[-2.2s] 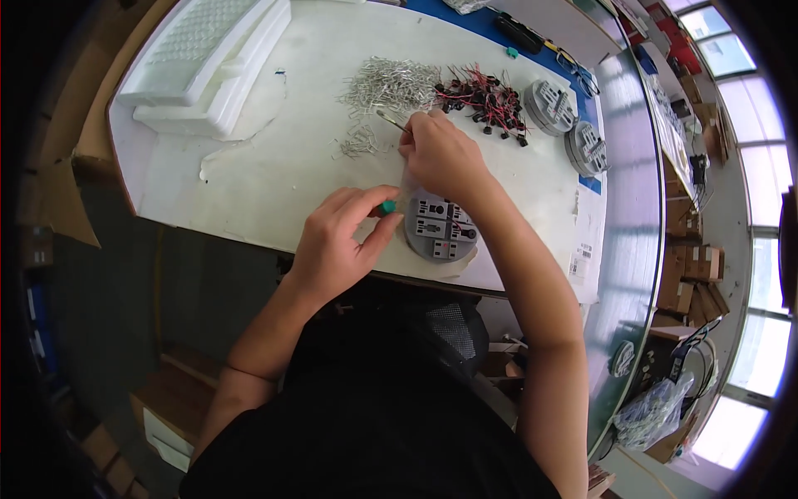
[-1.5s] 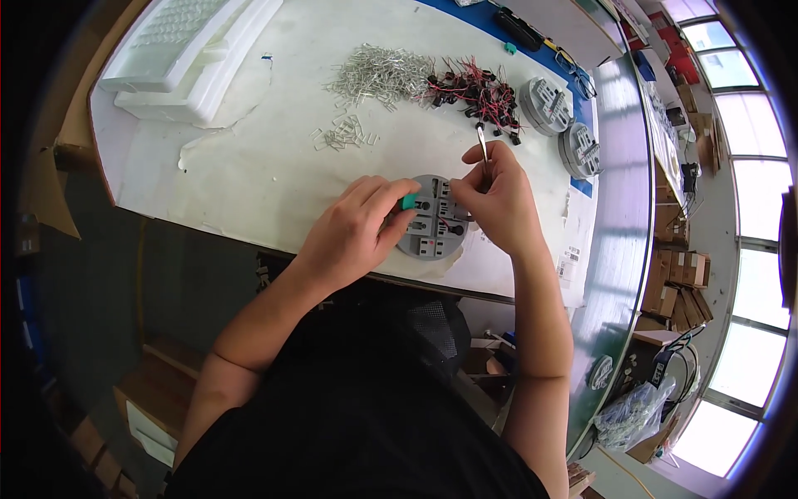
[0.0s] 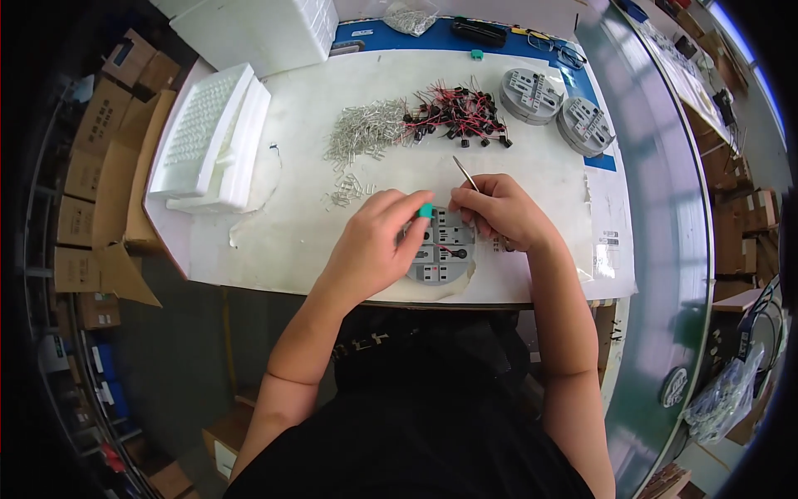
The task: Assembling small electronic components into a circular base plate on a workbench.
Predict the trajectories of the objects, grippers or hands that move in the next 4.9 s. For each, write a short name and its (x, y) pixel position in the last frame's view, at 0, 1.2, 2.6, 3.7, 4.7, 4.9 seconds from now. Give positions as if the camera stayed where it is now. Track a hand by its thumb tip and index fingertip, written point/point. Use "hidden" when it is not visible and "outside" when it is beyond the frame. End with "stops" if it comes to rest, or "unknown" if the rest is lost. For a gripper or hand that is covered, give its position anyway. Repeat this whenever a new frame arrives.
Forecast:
gray circular base plate: (440, 247) (433, 240) (430, 237) (428, 238) (642, 181) (685, 230)
metal tweezers: (468, 177) (504, 194) (433, 246) (427, 242) hidden hidden
small green cap: (425, 211) hidden hidden hidden (378, 238) (382, 232)
left hand: (421, 223)/(426, 200) (446, 285)/(425, 220) (437, 286)/(414, 200) (438, 289)/(414, 201) (383, 238)/(385, 228) (388, 235)/(392, 223)
right hand: (453, 194)/(455, 211) (506, 159)/(482, 188) (442, 245)/(469, 256) (450, 249)/(445, 252) (661, 194)/(665, 184) (699, 238)/(702, 248)

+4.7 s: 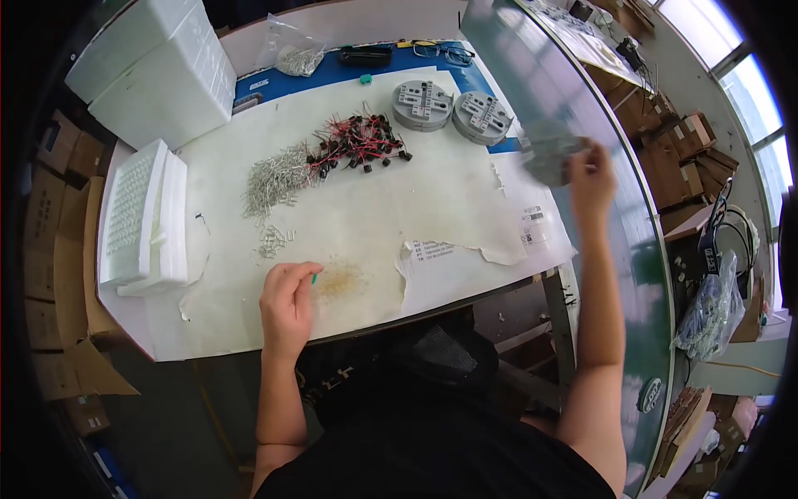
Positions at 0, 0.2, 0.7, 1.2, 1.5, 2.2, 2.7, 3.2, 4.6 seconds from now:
gray circular base plate: (550, 153) (617, 183) (615, 219) stops
gray circular base plate: (481, 115) (481, 115) (491, 119) (467, 133) (321, 284) (326, 285) (336, 273) (337, 273) (362, 268)
metal tweezers: hidden hidden hidden (536, 118) (474, 131) (317, 184) (377, 185) (380, 189) (375, 201)
small green cap: (314, 278) (316, 272) (313, 266) (310, 259) (317, 246) (329, 243) (329, 237) (331, 238) hidden
left hand: (319, 277)/(319, 267) (323, 273)/(323, 261) (325, 278)/(325, 261) (323, 276)/(320, 259) (357, 288)/(321, 240) (369, 299)/(337, 241) (376, 292)/(336, 234) (377, 292)/(336, 237) (348, 272)/(326, 234)
right hand: (580, 159)/(582, 148) (636, 185)/(641, 194) (512, 122)/(517, 131) (514, 136)/(522, 142) (392, 225)/(400, 221) (326, 205)/(327, 196) (365, 219)/(379, 219) (370, 216)/(382, 214) (368, 221)/(377, 230)

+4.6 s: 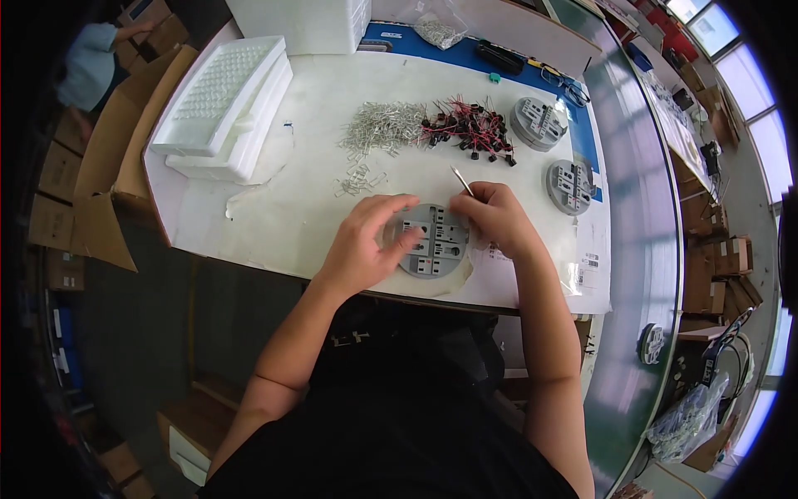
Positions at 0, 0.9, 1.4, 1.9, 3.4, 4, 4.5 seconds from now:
metal tweezers: (465, 186) (516, 159) (507, 207) (506, 254) (519, 220) (502, 235) (451, 236)
black component with red wires: hidden hidden (492, 215) (465, 250) (453, 250) hidden hidden
left hand: (421, 239)/(417, 195) (444, 229)/(448, 211) (446, 231)/(441, 179) (451, 257)/(449, 248) (451, 254)/(443, 223) (444, 280)/(434, 199) (439, 275)/(429, 198)
right hand: (452, 201)/(456, 213) (497, 168)/(503, 171) (494, 222)/(502, 211) (465, 262)/(469, 245) (522, 206)/(489, 241) (509, 229)/(510, 257) (456, 239)/(480, 255)

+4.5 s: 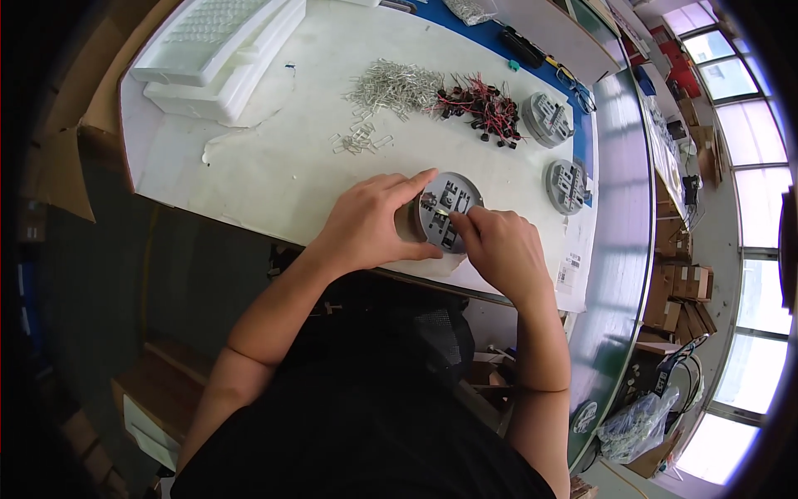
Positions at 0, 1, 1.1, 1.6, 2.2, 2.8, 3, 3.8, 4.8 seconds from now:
gray circular base plate: (449, 212) (449, 212) (449, 212) (448, 214) (450, 213) (453, 209) (637, 240) (630, 330) (630, 330)
gray circular base plate: (567, 187) (567, 187) (567, 187) (567, 187) (567, 187) (567, 187) (567, 187) (566, 184) (405, 222)
metal tweezers: (449, 215) (445, 215) (445, 215) (440, 207) (444, 215) hidden hidden hidden (438, 134)
small green cap: hidden hidden hidden hidden hidden hidden hidden (396, 186) (411, 177)
left hand: (432, 253)/(434, 170) (436, 254)/(437, 173) (436, 254)/(437, 173) (436, 253)/(433, 170) (440, 257)/(435, 171) (414, 221)/(425, 191) (386, 200)/(401, 189) (396, 216)/(405, 179) (417, 254)/(425, 177)
right hand: (455, 219)/(474, 238) (455, 218)/(477, 233) (454, 219)/(477, 233) (450, 210)/(476, 226) (448, 219)/(473, 231) (432, 256)/(452, 224) (642, 252)/(644, 251) (575, 182)/(580, 196) (419, 139)/(422, 128)

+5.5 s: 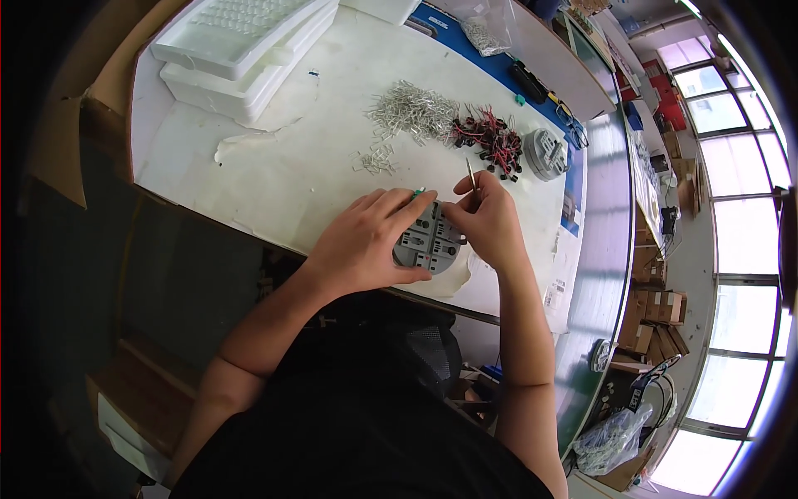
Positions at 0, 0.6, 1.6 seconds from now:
metal tweezers: (473, 178) (514, 181) (556, 185)
small green cap: (418, 193) (417, 188) (437, 185)
left hand: (421, 270)/(431, 194) (427, 260)/(430, 189) (431, 205)/(446, 192)
right hand: (445, 204)/(457, 195) (481, 183)/(485, 191) (533, 184)/(536, 179)

